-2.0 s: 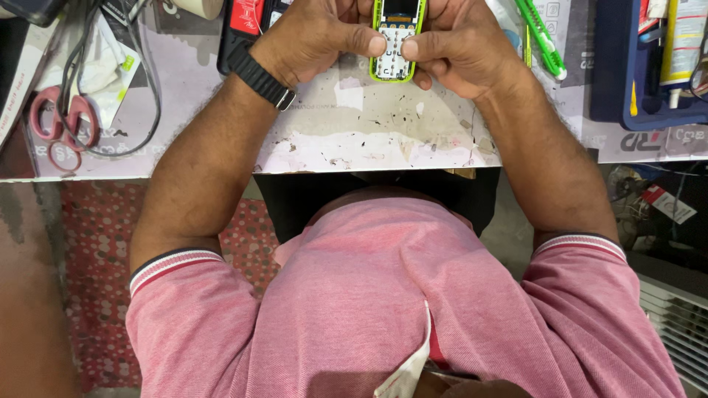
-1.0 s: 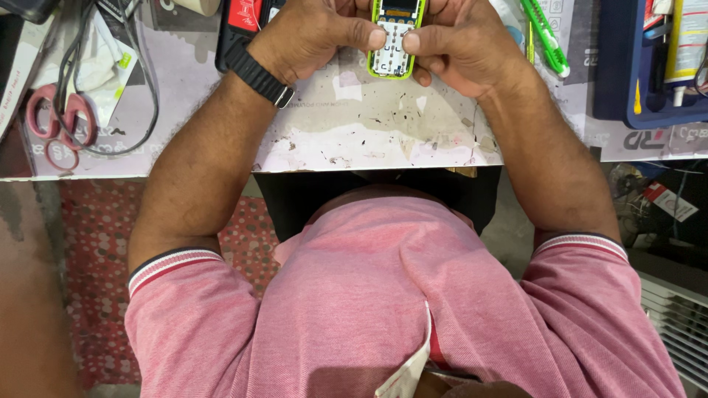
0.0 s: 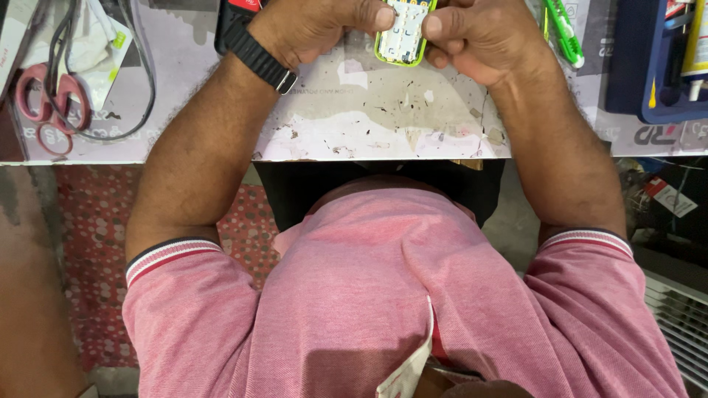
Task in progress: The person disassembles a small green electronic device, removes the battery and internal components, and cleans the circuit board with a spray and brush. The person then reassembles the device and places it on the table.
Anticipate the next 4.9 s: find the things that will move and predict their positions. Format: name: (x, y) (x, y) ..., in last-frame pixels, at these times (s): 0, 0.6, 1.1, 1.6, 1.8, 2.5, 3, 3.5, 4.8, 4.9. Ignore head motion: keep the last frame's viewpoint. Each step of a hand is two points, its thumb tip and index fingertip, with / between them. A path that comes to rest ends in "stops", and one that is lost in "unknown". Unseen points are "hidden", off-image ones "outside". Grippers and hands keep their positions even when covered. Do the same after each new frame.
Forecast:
lime green keypad phone: (405, 20) (400, 26) (396, 32) (401, 30) (396, 22) outside outside (400, 9) (399, 24) (399, 24)
left hand: (389, 20)/(402, 4) (388, 16)/(397, 6) (392, 22)/(400, 13) (380, 19)/(386, 14) (378, 20)/(389, 12) (390, 6)/outside (391, 5)/outside (392, 6)/outside (387, 31)/(390, 27) (386, 32)/(390, 30)
right hand: (427, 24)/(428, 16) (427, 23)/(443, 23) (424, 30)/(443, 32) (432, 21)/(444, 28) (427, 17)/(431, 8) (411, 4)/outside (417, 9)/outside (422, 10)/(442, 1) unknown

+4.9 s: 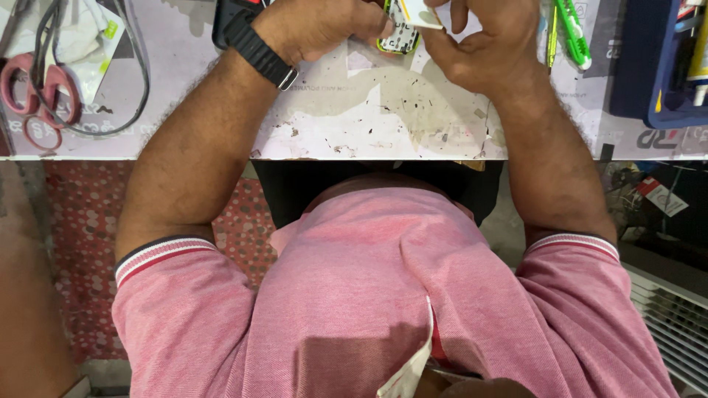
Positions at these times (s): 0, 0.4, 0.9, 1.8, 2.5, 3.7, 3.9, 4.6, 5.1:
lime green keypad phone: (403, 18) (401, 15) (400, 17) (401, 1) (406, 0) (412, 8) (412, 9) (391, 10) (396, 5)
left hand: (390, 25)/(393, 24) (384, 22)/(391, 17) (383, 25)/(386, 20) (383, 21)/(395, 8) (386, 24)/(393, 9) (388, 37)/(404, 12) (389, 36)/(403, 13) outside outside

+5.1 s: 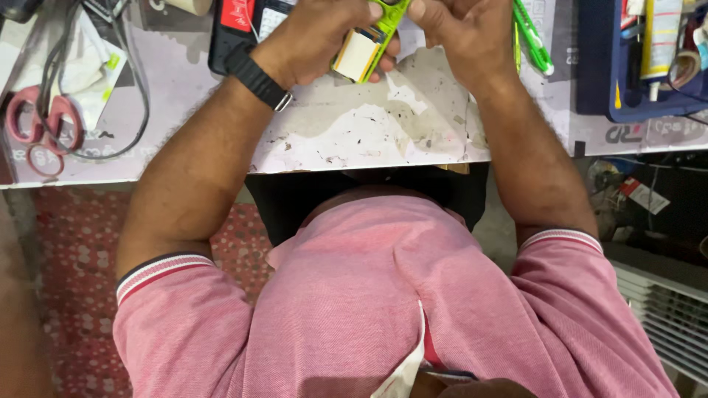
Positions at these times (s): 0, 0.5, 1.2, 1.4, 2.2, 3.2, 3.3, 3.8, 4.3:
left hand: (374, 9)/(395, 20) (378, 25)/(398, 20) (400, 62)/(409, 41) (400, 70)/(411, 45) (398, 76)/(406, 51) (395, 83)/(397, 46) (397, 83)/(398, 41) (391, 81)/(397, 36) (395, 68)/(397, 43)
right hand: (416, 7)/(423, 12) (409, 10)/(407, 13) (406, 32)/(404, 11) (403, 36)/(397, 12) (402, 33)/(403, 16) (399, 37)/(405, 15) (397, 37)/(406, 15) (401, 37)/(405, 19) (408, 32)/(414, 32)

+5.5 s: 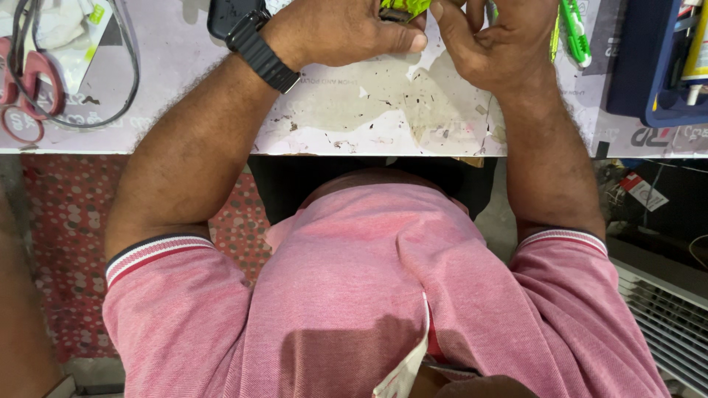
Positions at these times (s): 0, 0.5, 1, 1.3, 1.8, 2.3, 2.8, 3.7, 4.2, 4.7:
lime green keypad phone: (405, 7) (405, 8) (392, 1) (394, 6) outside (378, 10) (381, 11) (416, 10) (407, 10) (400, 9)
left hand: (423, 45)/(415, 24) (424, 39)/(411, 28) outside outside outside outside outside outside outside outside
right hand: outside outside outside/(436, 5) (428, 1)/(422, 5) outside/(423, 10) (415, 25)/(454, 10) (424, 19)/outside outside outside outside

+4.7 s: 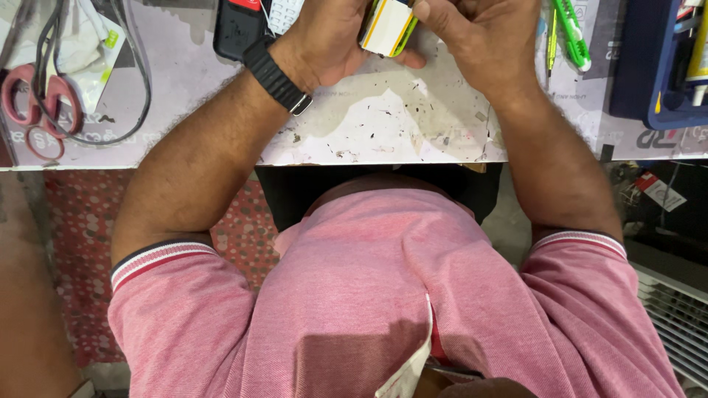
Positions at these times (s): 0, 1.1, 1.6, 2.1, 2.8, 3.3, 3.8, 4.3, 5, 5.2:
lime green keypad phone: (393, 21) (381, 22) (374, 22) (385, 20) (387, 10) (390, 10) (391, 8) (387, 16) stops
green utility knife: (572, 31) (572, 31) (572, 31) (559, 24) (532, 10) outside outside outside (523, 26) (522, 28)
left hand: outside outside outside outside/(416, 11) outside outside/(423, 6) outside outside/(422, 3) outside outside

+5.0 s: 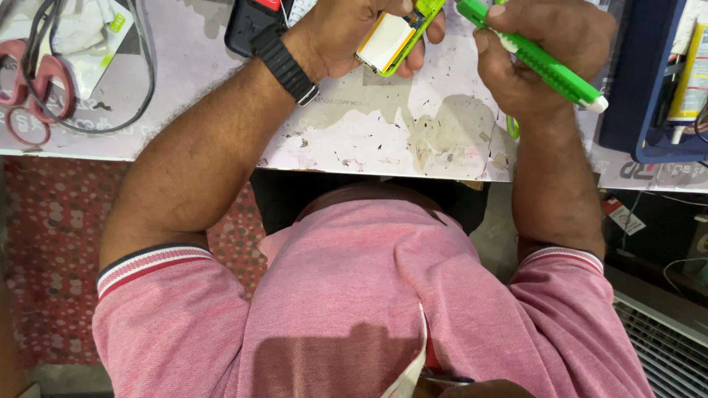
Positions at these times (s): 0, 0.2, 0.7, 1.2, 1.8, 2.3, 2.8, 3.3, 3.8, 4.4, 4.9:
green utility knife: (531, 54) (530, 56) (526, 55) (529, 55) (547, 33) (536, 47) (533, 50) (534, 46) (547, 34) (555, 23) (560, 22)
left hand: (411, 1)/(436, 8) (411, 1)/(438, 7) (411, 4)/(435, 10) (410, 5)/(436, 11) (411, 4)/(433, 20) (411, 3)/(433, 20) (411, 5)/(436, 17) (412, 6)/(435, 21) (414, 10)/(436, 25) (415, 16)/(449, 11) (414, 18)/(451, 12)
right hand: (484, 25)/(499, 15) (481, 26)/(498, 17) (476, 29)/(487, 22) (478, 30)/(489, 22) (488, 23)/(496, 17) (483, 26)/(499, 20) (485, 29)/(493, 24) (483, 29)/(497, 21) (489, 22)/(496, 13) (499, 19)/(500, 13) (500, 14)/(503, 13)

